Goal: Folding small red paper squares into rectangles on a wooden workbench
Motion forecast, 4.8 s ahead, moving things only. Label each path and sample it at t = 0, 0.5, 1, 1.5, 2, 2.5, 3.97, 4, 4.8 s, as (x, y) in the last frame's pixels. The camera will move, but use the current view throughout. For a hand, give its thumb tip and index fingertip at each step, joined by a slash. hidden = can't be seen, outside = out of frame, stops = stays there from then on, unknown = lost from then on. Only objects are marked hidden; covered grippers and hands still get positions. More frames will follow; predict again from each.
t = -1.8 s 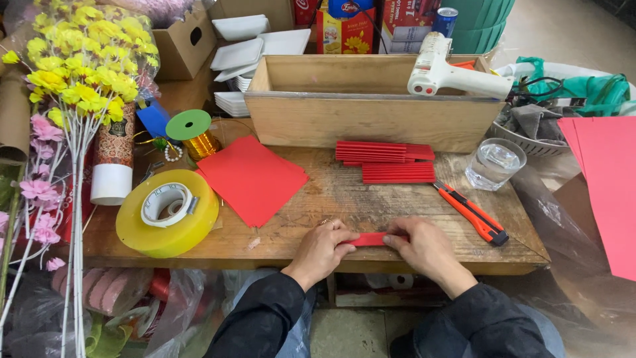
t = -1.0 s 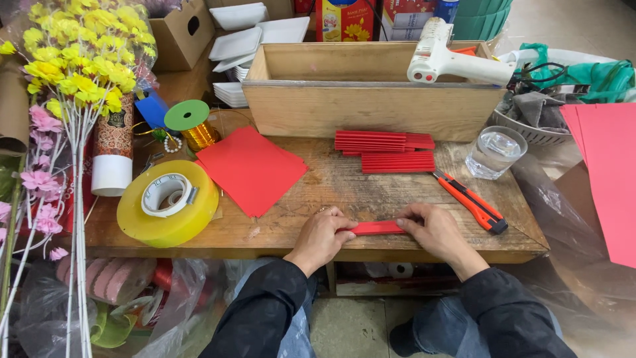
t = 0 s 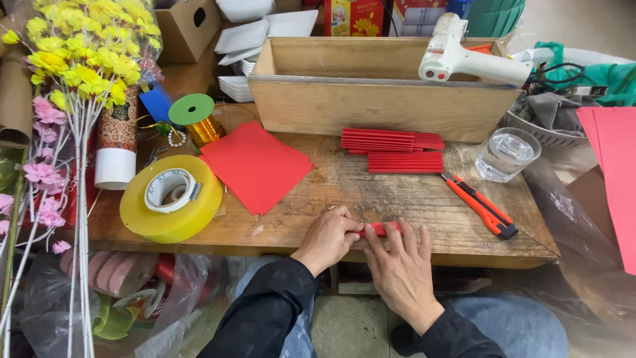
folded red paper strip: (378, 229) (383, 228) (378, 229) (371, 228) (358, 247) (370, 289) (409, 327) (410, 328) (411, 322)
left hand: (358, 234)/(361, 233) (384, 256)/(373, 225) (375, 274)/(357, 223) (346, 275)/(329, 224) (355, 266)/(356, 267) (370, 290)/(373, 273) (413, 332)/(418, 304) (411, 331)/(417, 302) (412, 329)/(417, 308)
right hand: (368, 252)/(366, 226) (407, 251)/(404, 227) (408, 249)/(405, 226) (415, 247)/(415, 226) (385, 268)/(374, 247) (399, 309)/(403, 276) (420, 338)/(410, 321) (420, 337)/(411, 321) (421, 333)/(420, 322)

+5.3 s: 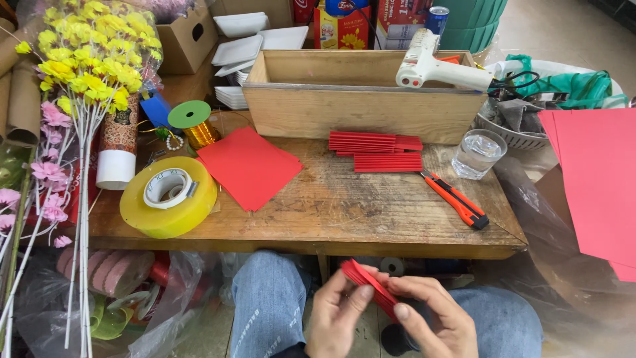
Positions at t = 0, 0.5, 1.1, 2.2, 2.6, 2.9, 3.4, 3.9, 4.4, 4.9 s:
folded red paper strip: (372, 287) (369, 282) (356, 272) (359, 279) (361, 283) (361, 271) (371, 256) (381, 281) (378, 299) (392, 283)
left hand: (371, 286)/(376, 272) (343, 271)/(349, 265) (360, 272)/(359, 265) (351, 272)/(345, 258) (357, 286)/(355, 273) (338, 277)/(341, 271) (359, 267)/(350, 238) (376, 292)/(373, 290) (385, 298)/(396, 302) (388, 292)/(395, 287)
right hand: (398, 308)/(393, 285) (403, 311)/(400, 291) (404, 295)/(407, 272) (397, 294)/(388, 285) (393, 294)/(384, 282) (405, 274)/(404, 261) (400, 261)/(402, 246) (396, 287)/(387, 267) (405, 289)/(396, 283) (406, 284)/(402, 280)

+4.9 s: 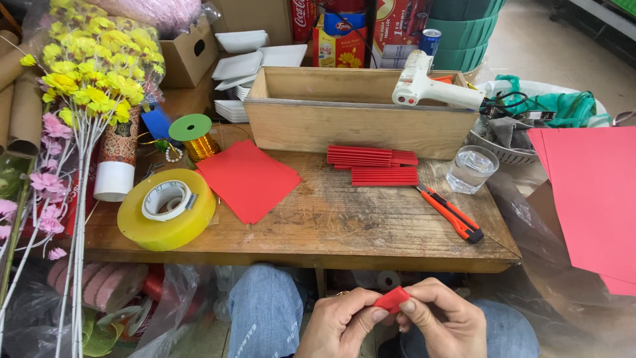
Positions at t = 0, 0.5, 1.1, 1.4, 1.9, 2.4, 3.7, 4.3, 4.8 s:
folded red paper strip: (390, 301) (398, 309) (395, 318) (397, 314) (373, 310) (354, 229) (351, 233) (351, 232) (359, 231)
left hand: (386, 311)/(394, 305) (392, 313)/(391, 306) (374, 320)/(370, 309) (353, 317)/(350, 309) (354, 311)/(348, 308) (320, 236)/(327, 229) (338, 238)/(340, 232) (343, 239)/(342, 230) (353, 274)/(340, 224)
right hand: (404, 302)/(400, 297) (408, 327)/(398, 302) (427, 319)/(425, 312) (452, 317)/(444, 310) (387, 315)/(386, 305) (382, 235)/(370, 227) (363, 231)/(362, 227) (363, 234)/(363, 229) (353, 249)/(350, 225)

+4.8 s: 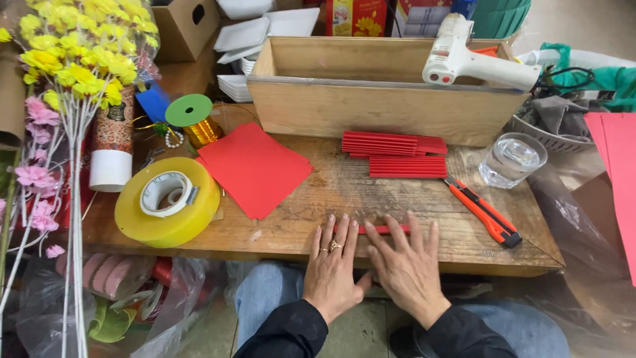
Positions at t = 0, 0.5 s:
left hand: (369, 275)/(355, 221) (386, 285)/(374, 223)
right hand: (370, 250)/(368, 223) (413, 247)/(407, 223)

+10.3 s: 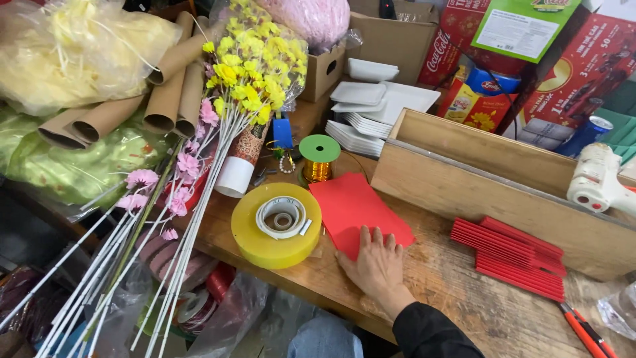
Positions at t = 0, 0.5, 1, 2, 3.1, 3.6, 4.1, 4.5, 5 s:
flat red paper sheet: hidden hidden (444, 353) (479, 309) (477, 304) stops
right hand: (338, 254)/(366, 229) (399, 308)/(416, 308) outside outside (490, 356)/(485, 352) outside outside outside outside

